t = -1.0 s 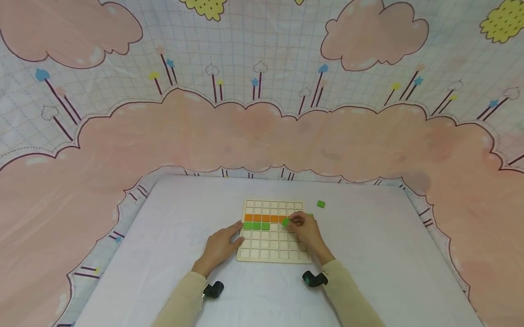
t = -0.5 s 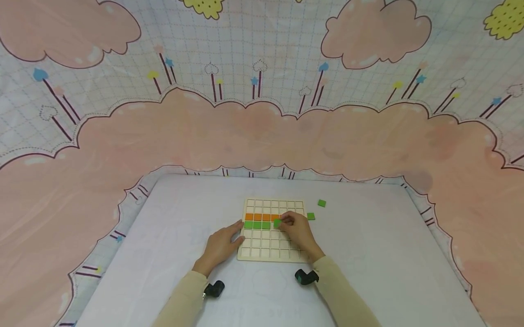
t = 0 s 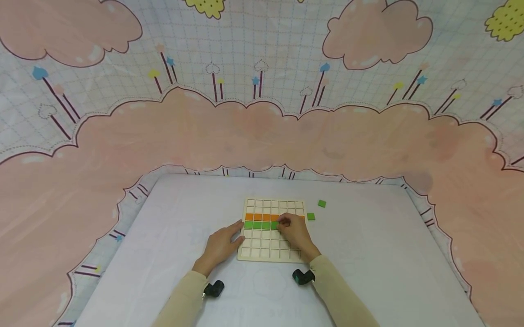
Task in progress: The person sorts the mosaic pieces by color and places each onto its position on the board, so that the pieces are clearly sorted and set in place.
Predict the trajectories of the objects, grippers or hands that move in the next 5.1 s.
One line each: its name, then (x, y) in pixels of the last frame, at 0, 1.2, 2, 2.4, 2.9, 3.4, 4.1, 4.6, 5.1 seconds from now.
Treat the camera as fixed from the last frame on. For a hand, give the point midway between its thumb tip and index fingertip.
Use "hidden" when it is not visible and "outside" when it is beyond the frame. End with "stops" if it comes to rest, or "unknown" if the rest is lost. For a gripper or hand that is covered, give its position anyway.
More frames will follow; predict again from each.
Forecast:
right hand: (272, 224) (278, 221) (300, 218) (307, 217) (311, 214) (307, 213) (308, 217) stops

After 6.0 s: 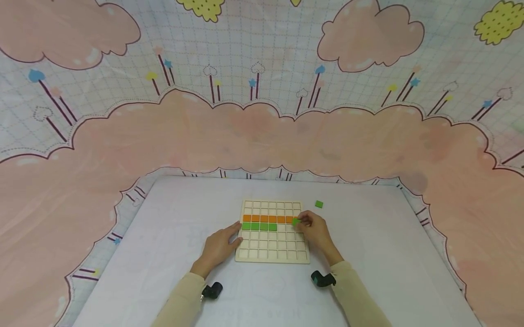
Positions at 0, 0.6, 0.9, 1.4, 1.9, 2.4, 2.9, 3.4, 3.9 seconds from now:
green square mosaic tile: (296, 221) (285, 222) (283, 223) (282, 225) stops
right hand: (292, 221) (280, 222) (279, 222) (278, 225) (277, 225) (277, 225) (279, 223) (290, 220) (306, 214)

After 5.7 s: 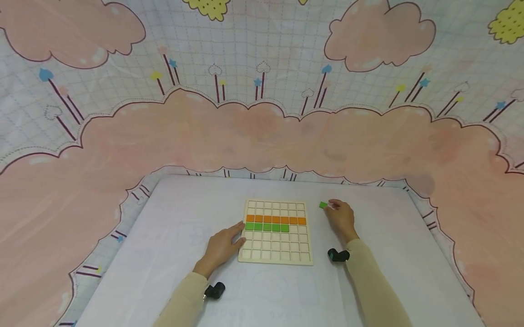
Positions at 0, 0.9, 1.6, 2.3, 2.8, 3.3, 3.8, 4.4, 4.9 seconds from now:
green square mosaic tile: (323, 205) (326, 209) (325, 214) (320, 219) (312, 223) (304, 223) (298, 223) (294, 227) (294, 228)
right hand: (322, 204) (323, 210) (323, 214) (318, 219) (308, 223) (301, 223) (294, 222) (290, 225) (290, 225)

